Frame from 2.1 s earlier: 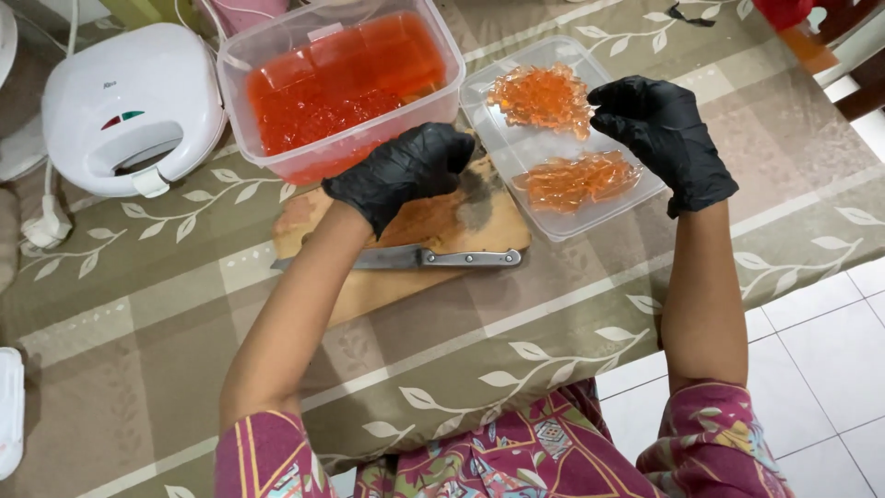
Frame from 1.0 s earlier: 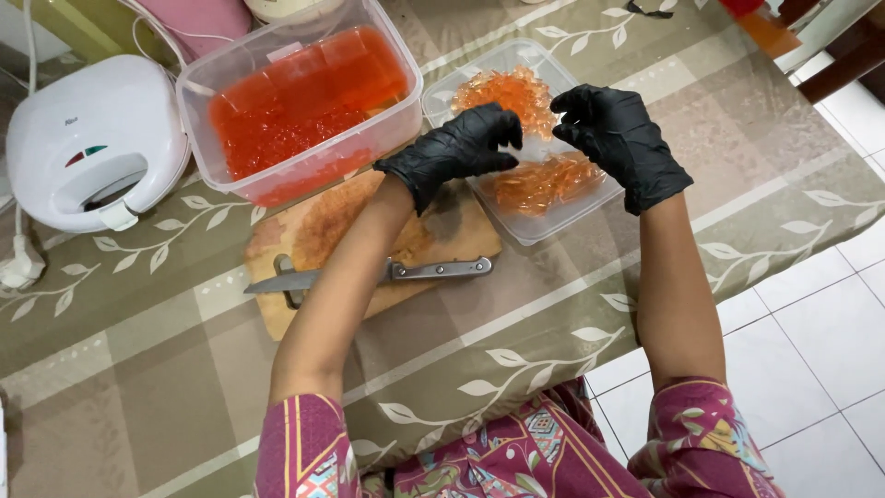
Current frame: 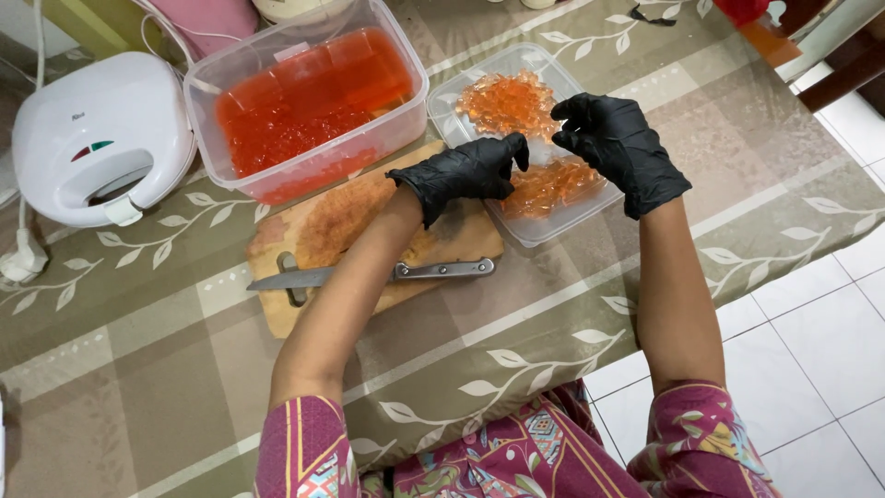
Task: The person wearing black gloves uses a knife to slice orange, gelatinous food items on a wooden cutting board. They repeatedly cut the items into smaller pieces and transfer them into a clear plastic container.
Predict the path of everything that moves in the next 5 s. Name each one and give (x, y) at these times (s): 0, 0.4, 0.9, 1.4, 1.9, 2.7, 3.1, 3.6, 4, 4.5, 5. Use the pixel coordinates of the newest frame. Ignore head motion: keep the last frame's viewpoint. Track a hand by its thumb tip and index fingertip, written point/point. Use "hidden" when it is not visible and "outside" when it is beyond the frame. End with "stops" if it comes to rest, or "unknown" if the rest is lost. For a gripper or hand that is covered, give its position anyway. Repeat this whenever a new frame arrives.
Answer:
kitchen knife: (393, 273) (393, 273) (393, 273) (393, 273) (367, 265) (434, 221) (434, 227) (442, 236) (442, 237) (432, 235) (452, 238)
orange jelly strip: (517, 177) (496, 163) (371, 208) (360, 211) (335, 225) (342, 225) (349, 225) (360, 216) (367, 214) (365, 212) (352, 221)
left hand: (504, 189)/(524, 168) (492, 175)/(500, 149) (374, 217)/(369, 194) (366, 224)/(365, 189) (335, 236)/(337, 203) (329, 204)/(303, 187) (353, 234)/(340, 221) (364, 218)/(341, 193) (371, 213)/(345, 191) (369, 217)/(344, 196) (362, 228)/(333, 206)
right hand: (556, 136)/(553, 115) (556, 141)/(554, 115) (522, 133)/(516, 113) (401, 267)/(385, 250) (383, 285)/(375, 264) (430, 257)/(411, 236) (427, 254)/(408, 225) (432, 260)/(411, 232) (432, 260)/(410, 234) (414, 255)/(393, 231) (442, 260)/(418, 233)

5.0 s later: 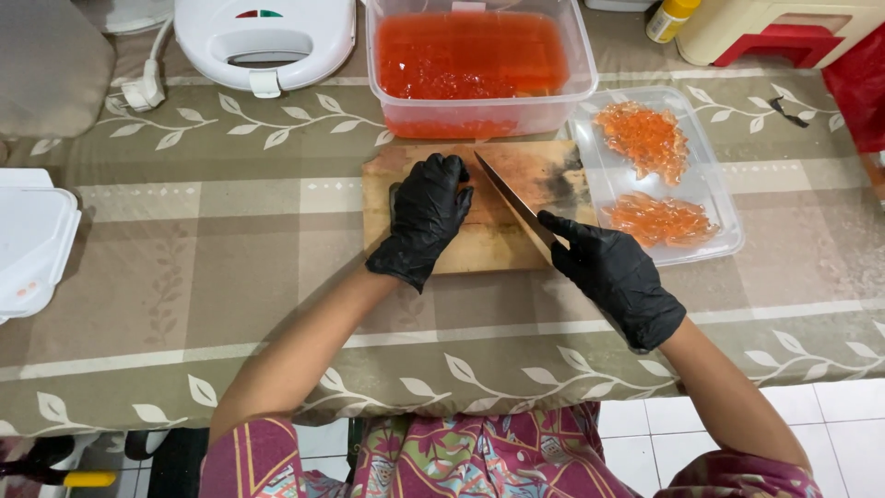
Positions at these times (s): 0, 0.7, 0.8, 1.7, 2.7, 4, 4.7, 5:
kitchen knife: (543, 235) (530, 243) (525, 239) (532, 247) (518, 241) (514, 246) (521, 246) (501, 251)
left hand: (470, 193)/(455, 163) (468, 198)/(451, 174) (467, 196)/(454, 171) (463, 196)/(450, 174) (458, 189)/(446, 179) (455, 199)/(441, 176) (453, 192)/(443, 173) (444, 166)/(435, 151)
right hand: (558, 248)/(546, 215) (536, 247)/(527, 219) (531, 246)/(521, 217) (538, 251)/(528, 223) (525, 245)/(513, 217) (521, 246)/(505, 218) (538, 254)/(523, 222) (525, 248)/(486, 221)

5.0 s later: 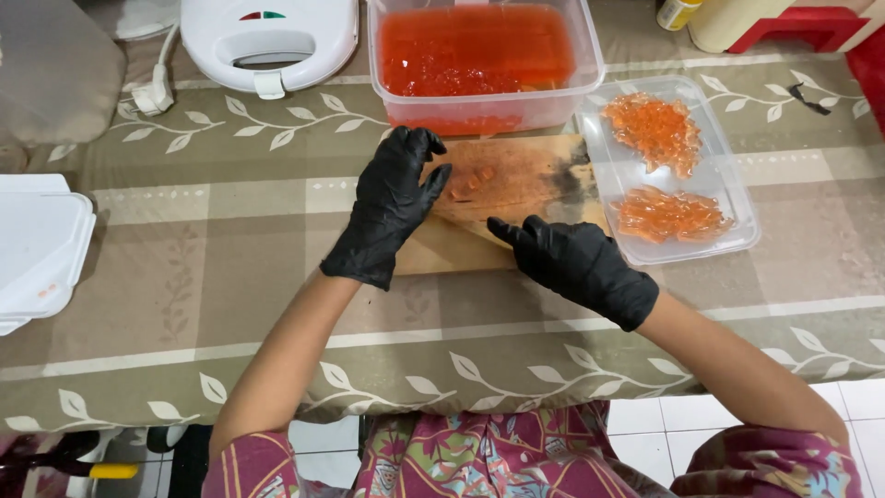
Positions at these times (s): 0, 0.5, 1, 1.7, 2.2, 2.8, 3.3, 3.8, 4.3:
kitchen knife: (509, 248) (470, 231) (489, 236) stops
orange jelly strip: (473, 181) (473, 181) (473, 181) (481, 177) (520, 164) (577, 146) (686, 120) (687, 120) hidden
left hand: (448, 164)/(440, 149) (462, 189)/(462, 170) (476, 183)/(474, 164) (483, 190)/(476, 165) (488, 180)/(475, 162) (582, 152)/(575, 130) (667, 125)/(679, 107) (677, 100)/(690, 108) (684, 134)/(698, 120)
right hand: (532, 246)/(492, 218) (490, 236)/(475, 219) (496, 215)/(494, 209) (478, 167)/(484, 147) (477, 184)/(483, 157) (568, 159)/(579, 122) (692, 130)/(702, 102) (695, 114)/(695, 105) (706, 140)/(712, 114)

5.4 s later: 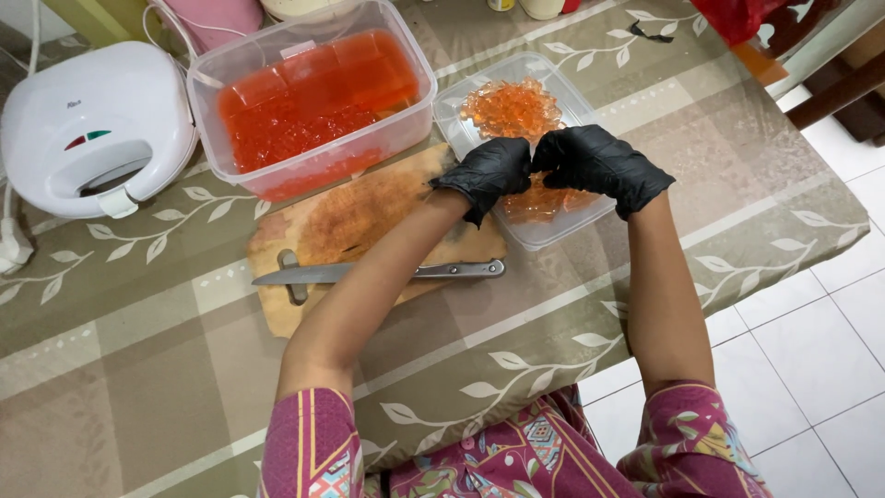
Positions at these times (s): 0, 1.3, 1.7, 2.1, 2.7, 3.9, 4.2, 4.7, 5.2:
kitchen knife: (409, 271) (409, 271) (409, 271) (409, 271) (409, 271) (436, 240) (443, 249) (440, 257) (437, 258)
orange jelly strip: (535, 180) (374, 227) (343, 233) (347, 225) (340, 228) (340, 228) (350, 224) (356, 219) (360, 218)
left hand: (527, 182)/(523, 168) (374, 232)/(361, 220) (335, 233)/(317, 220) (346, 223)/(321, 234) (343, 237)/(320, 229) (309, 215)/(291, 216) (355, 224)/(340, 211) (357, 219)/(341, 201) (360, 223)/(345, 210)
right hand: (533, 185)/(532, 165) (386, 222)/(377, 214) (350, 219)/(346, 206) (349, 208)/(376, 201) (362, 210)/(348, 202) (426, 268)/(414, 248) (428, 274)/(422, 249) (423, 279)/(412, 254) (416, 277)/(409, 256)

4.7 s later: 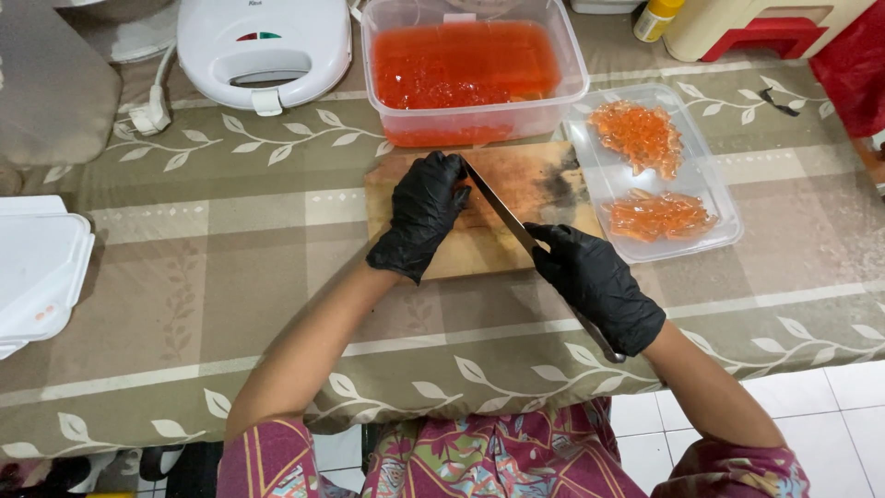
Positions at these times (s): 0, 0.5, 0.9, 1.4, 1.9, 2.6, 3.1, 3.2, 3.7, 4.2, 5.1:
kitchen knife: (530, 243) (525, 244) (515, 234) (530, 248) (520, 252) (513, 242) (519, 252) (516, 254) (507, 245) (508, 247) (503, 255)
left hand: (469, 185)/(460, 164) (468, 189)/(461, 172) (471, 190)/(460, 165) (463, 191)/(452, 166) (464, 192)/(453, 172) (462, 190)/(449, 173) (456, 190)/(446, 171) (455, 189)/(446, 174) (454, 190)/(443, 179) (449, 188)/(437, 179) (437, 195)/(427, 182)
right hand: (531, 251)/(528, 227) (525, 249)/(522, 228) (516, 238)/(513, 220) (527, 251)/(528, 234) (520, 253)/(518, 237) (510, 244)/(510, 227) (520, 254)/(517, 237) (517, 253)/(512, 237) (504, 245)/(503, 231) (509, 251)/(507, 236) (492, 256)/(500, 253)

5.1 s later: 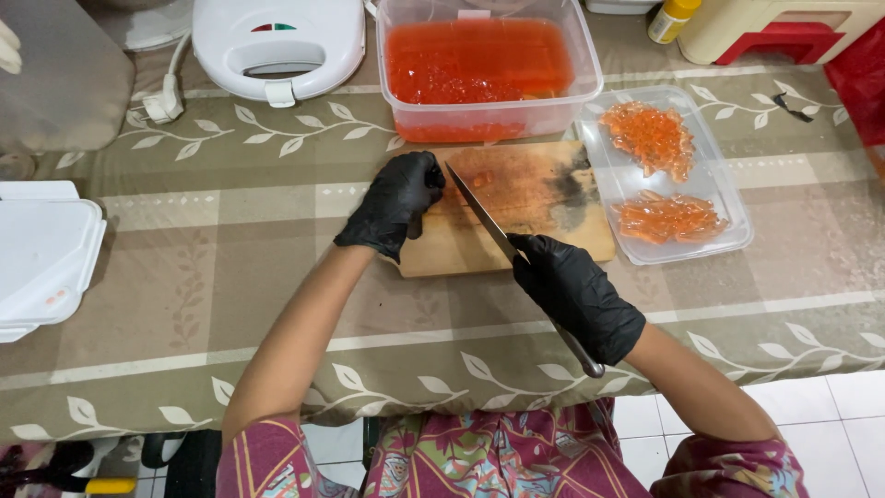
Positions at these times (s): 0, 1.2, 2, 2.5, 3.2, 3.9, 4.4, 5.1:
kitchen knife: (512, 253) (500, 246) (520, 241) (482, 222) (487, 230) stops
orange jelly strip: (470, 183) (471, 183) (470, 183) (470, 183) (470, 183) (472, 182) (537, 170) (639, 152)
left hand: (446, 192)/(437, 179) (457, 187)/(443, 179) (444, 160)/(431, 152) (455, 193)/(444, 175) (461, 187)/(461, 169) (471, 188)/(467, 168) (483, 187)/(474, 166) (630, 165)/(633, 139)
right hand: (501, 254)/(509, 251) (488, 242)/(500, 228) (526, 250)/(513, 223) (506, 238)/(482, 215) (494, 208)/(481, 190) (471, 191)/(470, 164) (464, 190)/(468, 164) (640, 157)/(644, 131)

